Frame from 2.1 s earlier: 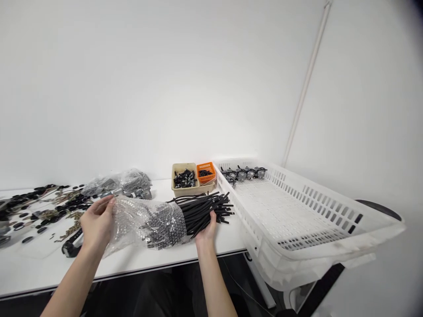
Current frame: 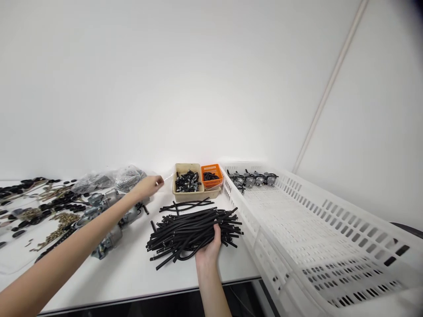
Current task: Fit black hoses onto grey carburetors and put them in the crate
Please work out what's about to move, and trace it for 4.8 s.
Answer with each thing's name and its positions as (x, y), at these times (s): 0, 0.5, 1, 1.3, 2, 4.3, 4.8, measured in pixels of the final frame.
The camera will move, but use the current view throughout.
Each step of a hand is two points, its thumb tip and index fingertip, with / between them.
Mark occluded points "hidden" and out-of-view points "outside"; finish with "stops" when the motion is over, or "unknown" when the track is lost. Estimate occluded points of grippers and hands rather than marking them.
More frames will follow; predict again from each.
bundle of black hoses: (193, 232) (193, 232) (195, 232) (194, 225) (189, 209) stops
single black hose: hidden (175, 212) (155, 184) (183, 206) hidden hidden hidden
left hand: (164, 185)/(164, 184) (182, 196)/(179, 198) (155, 175)/(156, 178) (181, 188)/(184, 184) (188, 228)/(192, 202) unknown

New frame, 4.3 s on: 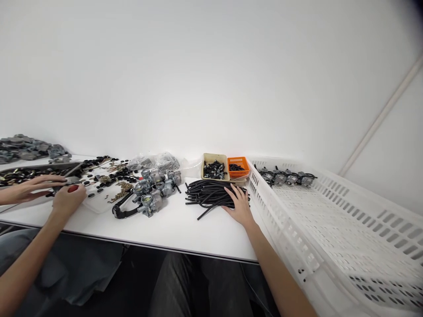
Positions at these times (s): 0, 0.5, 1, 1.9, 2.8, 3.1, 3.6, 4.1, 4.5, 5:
grey carburetor: hidden hidden hidden (180, 188) (212, 218) (214, 218) (214, 218) (214, 219) (214, 218) (209, 209)
small metal cap with black tip: hidden hidden hidden hidden hidden hidden hidden (223, 170) (221, 180) (217, 191)
right hand: (224, 204)/(225, 187) (224, 204)/(225, 187) (226, 205)/(225, 189) (220, 207)/(224, 190) (223, 201)/(227, 199) (221, 201)/(225, 199) (223, 172)/(221, 171) (224, 169)/(222, 170) (226, 173)/(225, 172) (221, 189)/(221, 183)

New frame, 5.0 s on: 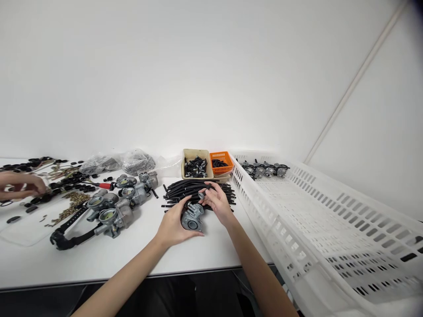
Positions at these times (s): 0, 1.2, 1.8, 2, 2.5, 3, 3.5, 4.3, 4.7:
grey carburetor: (193, 217) (183, 207) stops
small metal cap with black tip: (202, 195) (194, 203) stops
left hand: (201, 235)/(192, 197) (190, 213)/(184, 193) (185, 213)/(186, 194) stops
right hand: (206, 192)/(206, 184) (194, 208)/(196, 200) (193, 210)/(194, 201) (193, 209)/(193, 201) (193, 209)/(193, 201) (192, 210)/(195, 202) (192, 209)/(195, 194) (193, 210)/(193, 202) (192, 210)/(193, 200)

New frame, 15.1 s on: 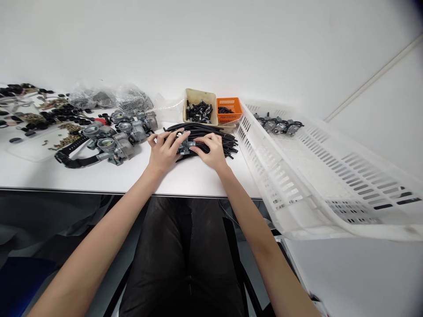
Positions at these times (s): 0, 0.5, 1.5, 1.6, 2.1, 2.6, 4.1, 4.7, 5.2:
right hand: (191, 148)/(193, 141) (192, 147)/(193, 141) (191, 145)/(193, 139) (191, 145)/(193, 142) (193, 149)/(193, 141) (192, 146)/(198, 129) (192, 148)/(194, 143) (193, 151)/(198, 146) (193, 146)/(194, 140)

